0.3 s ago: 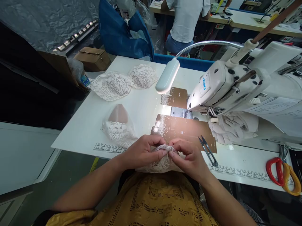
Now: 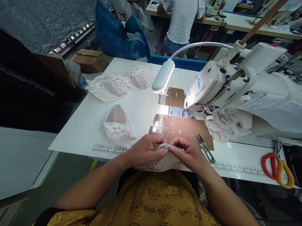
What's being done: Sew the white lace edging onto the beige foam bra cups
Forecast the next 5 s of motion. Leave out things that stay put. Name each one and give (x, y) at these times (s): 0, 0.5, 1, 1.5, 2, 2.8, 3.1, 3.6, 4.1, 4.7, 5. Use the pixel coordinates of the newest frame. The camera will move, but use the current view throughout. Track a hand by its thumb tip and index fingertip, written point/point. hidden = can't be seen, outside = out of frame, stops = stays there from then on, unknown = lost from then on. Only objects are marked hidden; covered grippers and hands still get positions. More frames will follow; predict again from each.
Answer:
beige foam bra cup with white lace: (160, 159) (166, 157) (162, 121) (170, 133) (172, 122) (171, 114) (161, 116) (151, 121) (151, 119) (119, 120) (119, 120)
beige foam bra cup with white lace: (117, 124) (117, 124) (117, 124) (117, 124) (117, 124) (117, 124) (117, 124) (108, 137) (172, 153) (169, 167) (174, 142)
left hand: (168, 150)/(164, 152) (173, 143)/(167, 146) (179, 122)/(177, 128) (181, 125)/(183, 124) (182, 120)/(183, 118) (178, 116)/(182, 111) (167, 119)/(170, 111) (100, 127)/(103, 128) (158, 135)/(158, 124) (166, 172)/(172, 153) (158, 146)/(161, 150)
right hand: (171, 148)/(172, 150) (177, 144)/(178, 148) (196, 126)/(190, 126) (190, 129)/(183, 130) (192, 127)/(182, 121) (191, 125)/(181, 119) (193, 125)/(184, 118) (186, 134)/(181, 127) (182, 146)/(179, 142) (173, 166)/(171, 163) (189, 146)/(191, 149)

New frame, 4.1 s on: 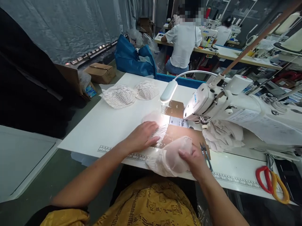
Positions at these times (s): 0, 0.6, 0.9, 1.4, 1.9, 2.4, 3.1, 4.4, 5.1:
beige foam bra cup with white lace: (155, 126) (125, 124) stops
beige foam bra cup with white lace: (172, 157) (169, 169) (174, 147) (173, 167) (165, 158) (169, 155) (168, 161) hidden (169, 125)
left hand: (160, 139)/(161, 130) (167, 171)/(173, 155) (160, 148)/(162, 152) (162, 164)/(168, 151) (155, 152)/(158, 153) (174, 165)/(177, 150) (169, 161)/(169, 155) unknown
right hand: (182, 148)/(178, 147) (173, 166)/(172, 164) (188, 150)/(189, 153) (174, 162)/(179, 157) (182, 151)/(176, 155) (181, 154)/(181, 160) (172, 156)/(172, 158) (190, 140)/(188, 142) (187, 136)/(181, 137)

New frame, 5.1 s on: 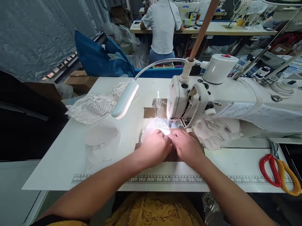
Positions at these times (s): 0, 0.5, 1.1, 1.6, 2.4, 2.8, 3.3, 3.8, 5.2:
beige foam bra cup with white lace: (155, 131) (157, 126) (155, 123) (154, 136) (160, 151) (157, 144) (158, 143) (156, 140) (156, 139)
left hand: (169, 142)/(166, 148) (167, 133)/(169, 131) (165, 129)/(169, 124) (156, 145)/(166, 143) (165, 139)/(170, 131) (160, 133)/(168, 127) (164, 139)/(161, 143) (163, 143)/(168, 142) (163, 144)/(170, 139)
right hand: (176, 141)/(170, 142) (177, 137)/(169, 130) (181, 139)/(169, 131) (180, 137)/(171, 134) (180, 138)/(171, 134) (179, 137)/(171, 133) (182, 137)/(174, 135) (184, 150)/(175, 150) (185, 150)/(173, 147)

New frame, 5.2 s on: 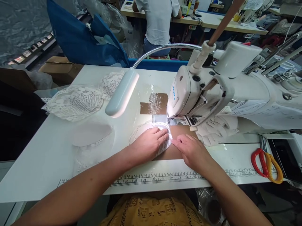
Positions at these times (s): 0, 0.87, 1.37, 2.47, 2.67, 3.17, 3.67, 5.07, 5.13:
beige foam bra cup with white lace: (155, 137) (151, 121) (151, 117) (155, 137) (155, 137) (155, 130) (154, 121) (152, 118) (153, 118)
left hand: (163, 142)/(170, 136) (162, 131)/(169, 128) (161, 123)/(169, 122) (163, 133)/(167, 130) (165, 136)/(168, 130) (163, 132)/(169, 127) (162, 130)/(168, 125) (161, 132)/(164, 132) (161, 132)/(166, 131)
right hand: (185, 147)/(173, 145) (178, 137)/(169, 133) (178, 133)/(167, 127) (178, 134)/(167, 129) (177, 135)/(167, 128) (175, 134)/(168, 125) (176, 134)/(167, 127) (178, 137)/(166, 131) (178, 137)/(166, 130)

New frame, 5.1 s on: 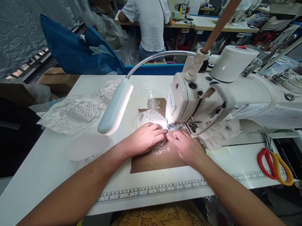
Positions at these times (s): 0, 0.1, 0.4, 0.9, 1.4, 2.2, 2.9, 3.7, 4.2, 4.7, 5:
beige foam bra cup with white lace: (90, 151) (90, 151) (90, 151) (90, 151) (90, 151) (90, 151) (90, 151) (90, 151) (111, 164) (129, 174) (154, 159)
beige foam bra cup with white lace: (152, 124) (152, 124) (152, 125) (154, 126) (153, 125) (153, 124) (151, 120) (142, 114) stops
left hand: (161, 139)/(165, 139) (161, 139)/(167, 138) (165, 141)/(169, 134) (166, 139)/(167, 129) (164, 141)/(169, 138) (165, 144)/(168, 141) (164, 135)/(167, 129) (154, 124)/(156, 118) unknown
right hand: (180, 143)/(167, 137) (179, 143)/(167, 136) (179, 140)/(168, 134) (178, 139)/(168, 131) (178, 140)/(168, 134) (177, 142)/(168, 140) (177, 139)/(167, 132) (175, 139)/(168, 134) (177, 139)/(171, 135) (178, 140)/(171, 136) (179, 141)/(173, 142)

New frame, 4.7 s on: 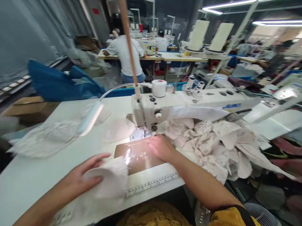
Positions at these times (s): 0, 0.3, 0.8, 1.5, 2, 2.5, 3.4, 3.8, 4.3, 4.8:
beige foam bra cup with white lace: (108, 185) (132, 165) (139, 171) (139, 162) (142, 157) (142, 163) (135, 155) (135, 156) (133, 153) (134, 150)
left hand: (111, 167)/(118, 157) (132, 151)/(128, 150) (139, 156)/(141, 149) (137, 145)/(131, 145) (138, 144)/(138, 143) (142, 155)/(144, 143) (142, 153)/(145, 144) (141, 152)/(144, 146) (139, 147)/(142, 141) (139, 149)/(146, 143)
right hand: (152, 144)/(147, 143) (150, 144)/(147, 146) (147, 152)/(146, 154) (150, 151)/(151, 152) (149, 150)/(148, 149) (148, 149)/(146, 141) (152, 142)/(149, 139) (152, 144)/(145, 142) (153, 142)/(146, 140) (152, 145)/(145, 141)

